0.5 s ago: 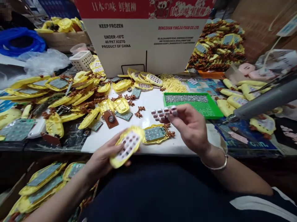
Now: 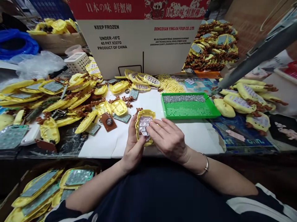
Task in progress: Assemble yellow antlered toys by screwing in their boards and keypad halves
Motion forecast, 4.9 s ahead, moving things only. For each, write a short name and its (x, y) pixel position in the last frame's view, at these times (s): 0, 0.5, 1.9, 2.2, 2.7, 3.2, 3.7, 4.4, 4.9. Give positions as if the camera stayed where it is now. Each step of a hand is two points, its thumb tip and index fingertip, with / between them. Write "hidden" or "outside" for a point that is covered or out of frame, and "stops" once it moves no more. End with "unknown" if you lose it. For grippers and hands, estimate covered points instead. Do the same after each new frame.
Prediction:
yellow antlered back shell with fitted circuit board: (154, 136) (154, 136) (154, 136) (154, 136) (154, 136) (154, 136) (154, 136) (159, 134) (159, 129)
yellow front shell with key holes: (145, 126) (141, 126) (139, 123) (139, 124) (139, 125) (137, 126) (137, 127) (140, 141) (142, 138)
pale pink keypad: (145, 126) (140, 125) (138, 121) (139, 123) (139, 124) (137, 125) (137, 126) (140, 139) (141, 136)
left hand: (145, 135)/(136, 115) (131, 116)/(145, 110) (125, 111)/(139, 106) (124, 112)/(138, 106) (124, 114)/(138, 107) (122, 116)/(137, 110) (123, 114)/(138, 112) (133, 125)/(149, 126) (131, 124)/(145, 120)
right hand: (150, 134)/(146, 128) (140, 143)/(140, 128) (151, 109)/(145, 106) (149, 128)/(142, 127) (143, 135)/(143, 135) (145, 140)/(138, 140) (167, 145)/(167, 149) (164, 131)/(156, 126) (162, 128)/(156, 118)

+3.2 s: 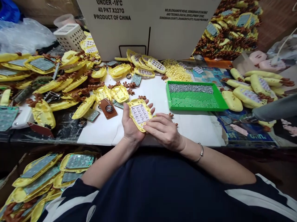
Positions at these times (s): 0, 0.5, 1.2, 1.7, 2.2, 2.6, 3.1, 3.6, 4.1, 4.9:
yellow antlered back shell with fitted circuit board: (160, 126) (160, 126) (166, 124) (166, 119) (169, 116) (152, 120) (150, 121) (149, 121) (147, 119) (166, 133)
yellow front shell with key holes: (141, 115) (140, 116) (143, 130) (145, 127) (146, 126) (148, 125) (148, 125) (148, 125) (147, 124) (164, 136)
pale pink keypad: (140, 113) (140, 115) (143, 129) (145, 126) (145, 125) hidden hidden hidden hidden hidden
left hand: (124, 103)/(141, 97) (126, 101)/(143, 99) (136, 113)/(153, 116) (134, 112)/(150, 109) (137, 112)/(149, 110) (146, 117)/(148, 107) (148, 124)/(146, 108) (149, 129)/(144, 107) (147, 121)/(145, 108) (161, 129)/(163, 122)
right hand: (149, 130)/(142, 129) (172, 136)/(171, 140) (171, 121)/(161, 116) (169, 118)/(162, 108) (165, 119)/(162, 104) (147, 135)/(148, 108) (146, 137)/(147, 108) (149, 138)/(149, 111) (147, 136)/(146, 113) (166, 122)/(165, 128)

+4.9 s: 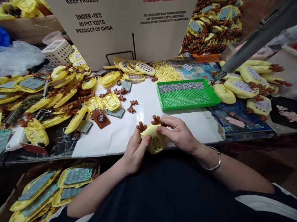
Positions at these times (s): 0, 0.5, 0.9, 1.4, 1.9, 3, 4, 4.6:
grey electric screwdriver: (253, 43) (253, 43) (253, 43) (253, 43) (253, 43) (286, 86) (229, 43) (244, 39)
yellow antlered back shell with fitted circuit board: (154, 138) (158, 135) (159, 133) (153, 130) (159, 117) (149, 113) (168, 127) (167, 127)
yellow front shell with key holes: (154, 140) (158, 137) (159, 136) (153, 134) (159, 119) (150, 115) (168, 128) (167, 129)
left hand: (150, 134)/(153, 126) (154, 132)/(156, 127) (154, 135)/(157, 127) (148, 133)/(144, 122) (151, 124)/(153, 123) (145, 115)/(147, 112) (176, 115)/(168, 114) (172, 115)/(165, 114)
right hand: (153, 126)/(156, 132) (163, 126)/(158, 124) (165, 129)/(159, 125) (160, 133)/(157, 126) (167, 116)/(163, 112) outside/(257, 76) (192, 67)/(194, 61) (207, 57)/(206, 55)

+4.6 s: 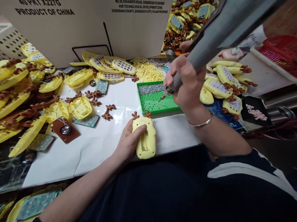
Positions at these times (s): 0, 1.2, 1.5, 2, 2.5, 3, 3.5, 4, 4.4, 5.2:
grey electric screwdriver: (218, 37) (208, 43) (180, 24) (162, 41) (184, 27) (171, 54) (199, 40) (173, 45) (180, 37) (196, 80)
yellow antlered back shell with fitted circuit board: (145, 137) (145, 139) (141, 139) (142, 137) (143, 137) (143, 139) (141, 147) (137, 142) (130, 127) (128, 126)
yellow front shell with key holes: (145, 139) (145, 141) (141, 141) (142, 138) (143, 139) (143, 141) (142, 149) (137, 144) (130, 129) (128, 128)
left hand: (149, 124)/(144, 120) (149, 125)/(144, 120) (145, 128)/(143, 121) (145, 126)/(144, 121) (145, 129)/(144, 122) (143, 130)/(143, 126) (146, 139)/(145, 132) (139, 142)/(142, 129) (135, 128)/(131, 116) (132, 125)/(129, 115)
right hand: (178, 59)/(179, 55) (152, 101)/(153, 84) (143, 59)/(151, 50) (133, 67)/(142, 63) (137, 57)/(146, 48) (120, 116)/(129, 97) (141, 72)/(151, 54) (143, 70)/(149, 65) (146, 66)/(151, 60) (139, 125)/(145, 107)

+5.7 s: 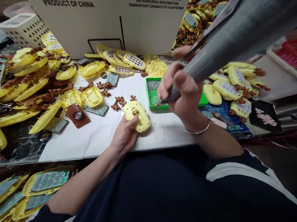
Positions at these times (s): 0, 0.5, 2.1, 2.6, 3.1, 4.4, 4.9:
grey electric screwdriver: (227, 43) (192, 38) (219, 54) (280, 58) stops
yellow antlered back shell with fitted circuit board: (137, 117) (137, 116) (137, 119) (137, 132) (137, 131) (262, 94) hidden
yellow front shell with key holes: (137, 118) (137, 117) (137, 120) (137, 133) (137, 133) (261, 96) hidden
left hand: (142, 114)/(138, 106) (140, 113)/(138, 105) (144, 121)/(136, 111) (138, 137)/(138, 128) (138, 135)/(141, 127) (164, 129)/(163, 129) (135, 112)/(135, 111)
right hand: (170, 74)/(172, 59) (159, 61)/(165, 59) (156, 100)/(152, 76) (147, 136)/(146, 123) (139, 131)/(138, 126) (253, 97)/(263, 91) unknown

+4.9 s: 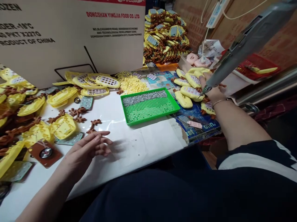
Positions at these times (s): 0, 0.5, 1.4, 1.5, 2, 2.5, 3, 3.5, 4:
yellow antlered back shell: (63, 97) (63, 97) (63, 97) (63, 97) (63, 97) (99, 111) (107, 134) (106, 139) (101, 146)
green and brown circuit board: (86, 103) (86, 103) (86, 103) (87, 102) (92, 102) (99, 101) (106, 161) (106, 161) (117, 149)
small round speaker: (77, 101) (77, 101) (77, 101) (77, 101) (77, 101) (86, 113) (89, 134) (93, 130) hidden
yellow front shell with key holes: (95, 92) (95, 92) (95, 92) (95, 92) (95, 92) (94, 93) (98, 98) stops
left hand: (107, 136)/(110, 133) (66, 99)/(72, 100) (67, 131)/(66, 128) (76, 136)/(70, 131) (64, 116)/(66, 115) (69, 110)/(75, 109) (83, 153)/(90, 151) (104, 157)/(99, 155) (91, 164)/(85, 157)

